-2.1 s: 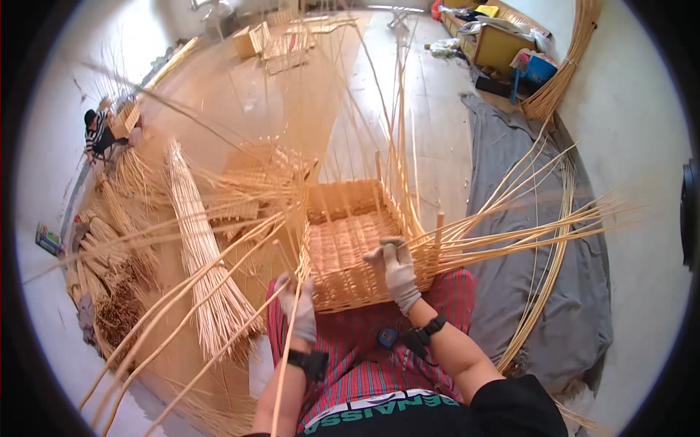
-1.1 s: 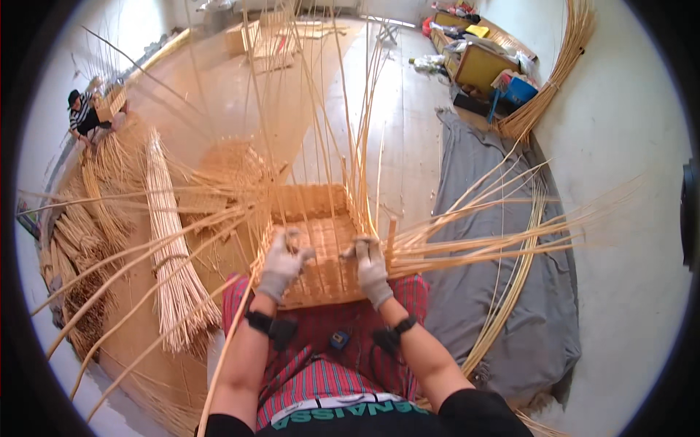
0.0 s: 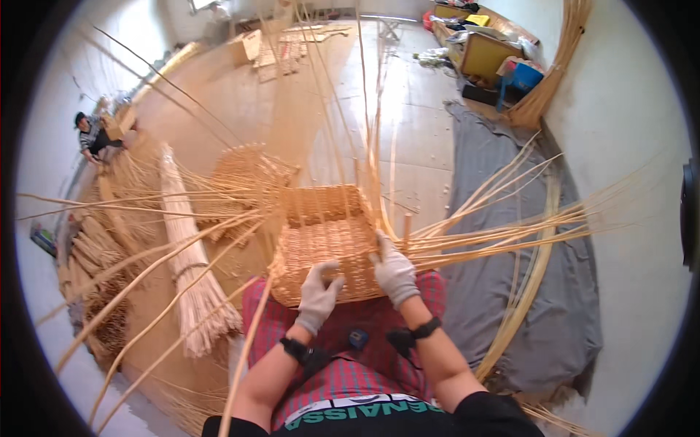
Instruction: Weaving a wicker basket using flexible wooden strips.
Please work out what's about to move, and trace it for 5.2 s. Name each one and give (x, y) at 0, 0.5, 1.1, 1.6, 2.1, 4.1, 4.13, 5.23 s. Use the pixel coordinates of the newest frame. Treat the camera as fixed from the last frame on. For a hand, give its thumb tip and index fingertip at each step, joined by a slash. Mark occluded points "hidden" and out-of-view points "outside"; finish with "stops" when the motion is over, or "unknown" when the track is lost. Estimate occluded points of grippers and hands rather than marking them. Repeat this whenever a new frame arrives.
left hand: (334, 277)/(328, 271) (282, 287)/(271, 273) (299, 268)/(299, 273) (305, 257)/(294, 257) (328, 254)/(322, 253) (341, 241)/(343, 232) (339, 235)/(341, 227) (242, 261)/(258, 262)
right hand: (371, 255)/(381, 232) (331, 246)/(340, 233) (312, 231)/(307, 213) (351, 242)/(347, 239) (389, 241)/(396, 237) (391, 237)/(408, 222) (389, 236)/(408, 222) (263, 370)/(273, 357)

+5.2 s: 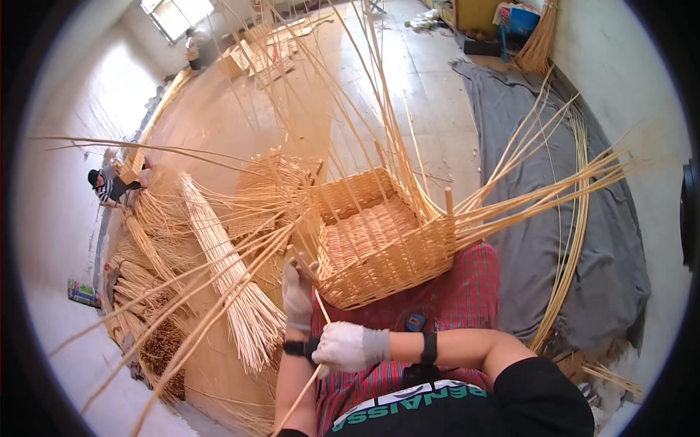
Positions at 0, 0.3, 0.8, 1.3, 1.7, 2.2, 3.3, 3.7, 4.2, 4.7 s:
unfinished wicker basket: (374, 240) (378, 232) (388, 226) (369, 239) (376, 234) stops
blue tape measure: (415, 322) (415, 322) (415, 322) (415, 322) (415, 322) (415, 322) (415, 322) (409, 316) (403, 308) (470, 189)
left hand: (288, 268)/(305, 266) (282, 260)/(309, 258) (336, 266)/(327, 268) (339, 263)/(321, 271) (349, 250)/(342, 252) (372, 246)/(372, 254) (410, 228)/(403, 222) (365, 307)/(369, 301) (389, 306)/(395, 309) (291, 251)/(292, 253)
right hand: (326, 374)/(334, 359) (387, 235)/(377, 240) (304, 222)/(290, 204) (389, 236)/(384, 233) (420, 226)/(425, 224) (357, 199)/(350, 168) (475, 221)/(468, 222) (411, 331)/(405, 319) (395, 314)/(402, 302) (453, 193)/(462, 187)

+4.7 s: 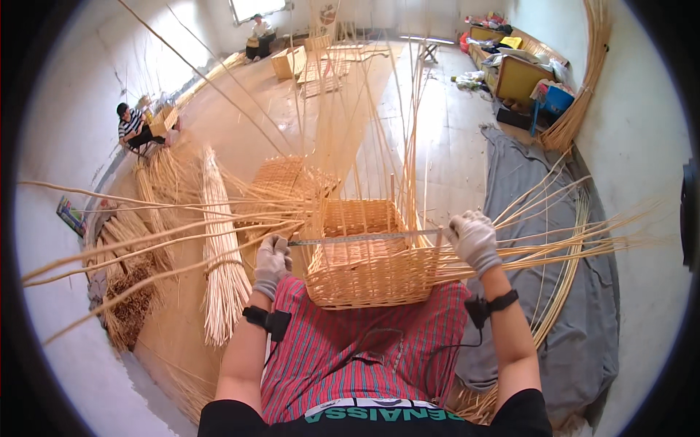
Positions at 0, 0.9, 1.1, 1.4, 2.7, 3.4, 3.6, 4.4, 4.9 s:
unfinished wicker basket: (365, 256) (365, 256) (365, 256) (363, 244) (354, 211) (381, 244) (384, 236) (405, 244) (366, 228)
blue tape measure: (455, 229) (451, 239) (475, 275) (482, 343) (509, 199) (486, 239) (487, 239) (540, 265) (505, 244)
left hand: (288, 242)/(288, 245) (262, 248)/(264, 249) (372, 263)/(373, 252) (432, 243)/(435, 227) (222, 187)/(238, 172) (269, 208)/(285, 196) (271, 193)/(288, 180) (254, 184)/(273, 169) (224, 201)/(227, 181)
right hand: (439, 229)/(448, 227) (443, 236)/(447, 237) (470, 272)/(470, 274) (502, 336)/(493, 336) (517, 169)/(508, 178) (493, 218)/(482, 223) (495, 220)/(484, 226) (556, 246)/(544, 249) (522, 216)/(507, 224)

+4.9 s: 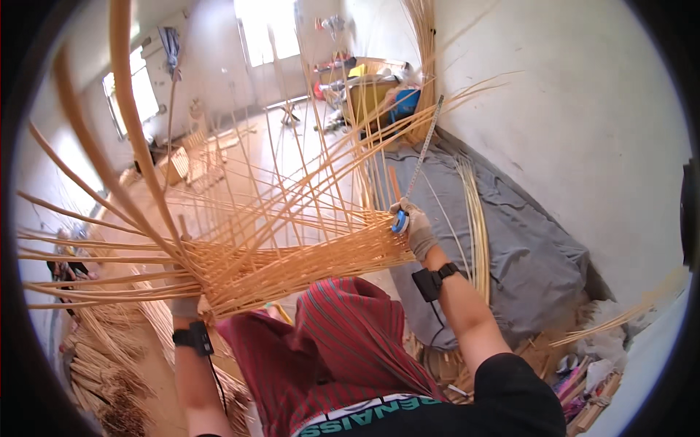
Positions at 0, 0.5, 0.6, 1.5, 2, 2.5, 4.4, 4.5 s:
unfinished wicker basket: (297, 264) (302, 270) (301, 272) (296, 272) (309, 270) (312, 269) (295, 264) (295, 265)
blue tape measure: (399, 222) (363, 244) (359, 245) (356, 259) (387, 251) hidden (369, 357) (369, 357)
left hand: (184, 273)/(183, 258) (193, 298)/(196, 293) (193, 315)/(196, 309) (340, 273)/(347, 250) (290, 320)/(288, 311) (283, 313)/(274, 284) (202, 293)/(193, 287) (203, 297)/(196, 292)
right hand: (401, 196)/(393, 208) (364, 229)/(359, 239) (360, 229)/(355, 237) (360, 244)/(358, 246) (389, 235)/(383, 240) (368, 378)/(362, 367) (366, 263)/(360, 236) (366, 267)/(360, 239)

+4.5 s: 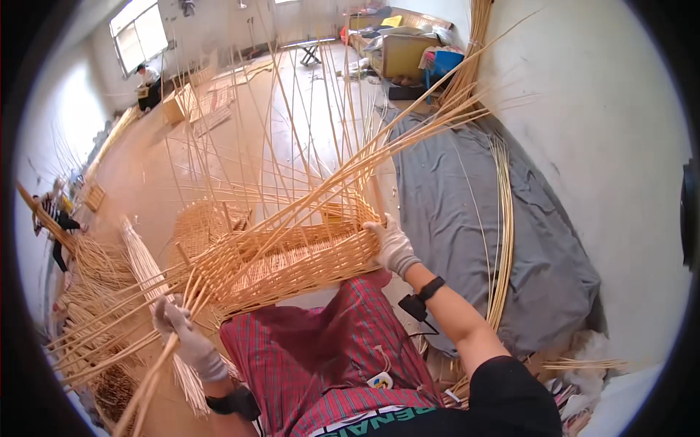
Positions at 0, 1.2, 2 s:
left hand: (172, 308)/(163, 298) (214, 328)/(188, 318) (319, 359)/(324, 360)
right hand: (374, 257)/(371, 223) (380, 361)/(358, 349) (310, 365)/(310, 341)

